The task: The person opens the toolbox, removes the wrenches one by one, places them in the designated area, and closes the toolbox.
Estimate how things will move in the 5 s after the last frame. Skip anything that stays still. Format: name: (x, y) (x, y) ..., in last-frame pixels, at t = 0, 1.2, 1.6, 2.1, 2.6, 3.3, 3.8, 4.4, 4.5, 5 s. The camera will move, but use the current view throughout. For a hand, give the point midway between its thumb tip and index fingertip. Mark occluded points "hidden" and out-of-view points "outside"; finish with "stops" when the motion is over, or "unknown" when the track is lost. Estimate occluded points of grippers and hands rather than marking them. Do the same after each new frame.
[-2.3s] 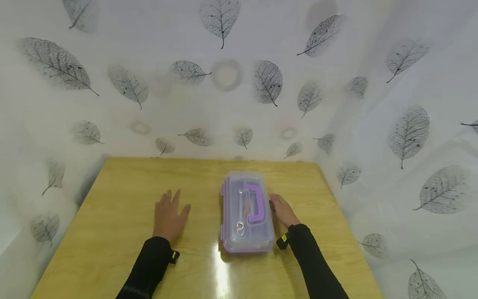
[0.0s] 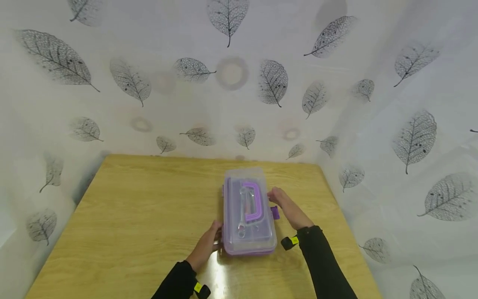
purple toolbox with clear lid: (249, 212) (237, 212) (238, 211) (246, 210) (240, 209) (220, 208) (202, 207) (194, 206) (194, 207) (190, 202)
left hand: (219, 223) (196, 208) (212, 203) (225, 199) (197, 201) (164, 209) (140, 213) (136, 215) (134, 215) (134, 200)

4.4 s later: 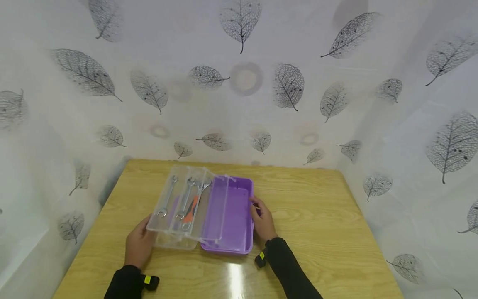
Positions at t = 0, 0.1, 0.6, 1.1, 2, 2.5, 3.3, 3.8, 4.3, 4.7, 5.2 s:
adjustable wrench with orange and black handle: (193, 206) (193, 206) (193, 206) (193, 206) (189, 201) (197, 195) (201, 195) (209, 185) (263, 196) (267, 220) (260, 223)
shorter silver open-end wrench: (185, 199) (185, 199) (185, 199) (185, 199) (185, 199) (185, 199) (185, 199) (185, 199) (185, 199) (185, 199) (177, 177)
left hand: (153, 219) (151, 218) (151, 204) (189, 204) (209, 203) (198, 204) (201, 204) (211, 193) (238, 186) (180, 186) (180, 190)
right hand: (250, 203) (253, 201) (275, 197) (275, 198) (269, 207) (262, 209) (259, 202) (246, 194) (259, 197) (265, 223) (259, 229)

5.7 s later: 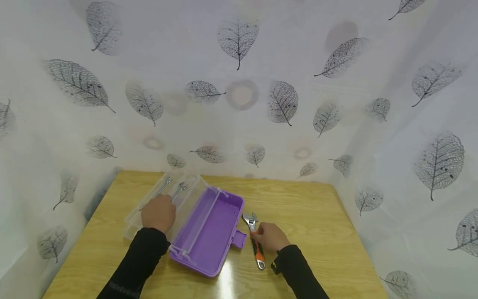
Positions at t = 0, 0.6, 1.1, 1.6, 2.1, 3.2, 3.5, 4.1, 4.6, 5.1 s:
shorter silver open-end wrench: (174, 198) (173, 199) (170, 200) (246, 225) (258, 223) (276, 240) stops
longer silver open-end wrench: (158, 193) (158, 193) (158, 193) (158, 193) (158, 193) (158, 193) (158, 193) (160, 195) (153, 196) (241, 223)
left hand: (170, 207) (169, 210) (168, 204) (242, 229) (233, 222) (151, 201) (152, 199) (155, 206) (150, 204) (235, 231)
right hand: (255, 237) (264, 218) (266, 209) (240, 222) (259, 222) (278, 235) (277, 235) (277, 232) (274, 223) (243, 226)

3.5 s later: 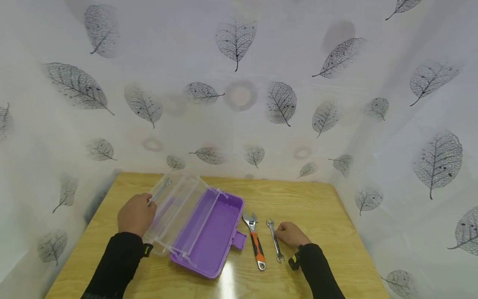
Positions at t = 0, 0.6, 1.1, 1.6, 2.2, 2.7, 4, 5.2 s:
purple toolbox with clear lid: (189, 224) (189, 224) (189, 224) (189, 224) (189, 224) (189, 224) (189, 226) (210, 225)
longer silver open-end wrench: (157, 194) (159, 197) (152, 197) (240, 223) (293, 237) stops
left hand: (152, 201) (154, 208) (150, 206) (235, 232) (166, 213) (111, 223) (126, 227) (214, 251)
right hand: (277, 236) (277, 232) (274, 223) (243, 226) (291, 237) (294, 241) (229, 241) (232, 238)

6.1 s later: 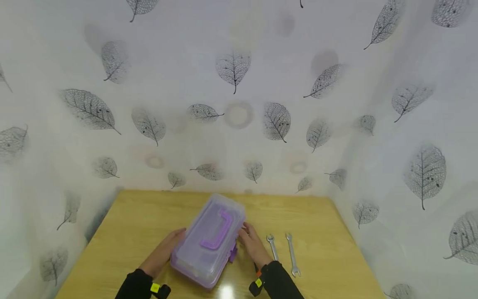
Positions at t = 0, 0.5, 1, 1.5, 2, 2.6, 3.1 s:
left hand: (181, 229) (183, 253) (182, 231) (216, 247) stops
right hand: (241, 225) (236, 222) (244, 230) (244, 235) (239, 234) (237, 243) (235, 245)

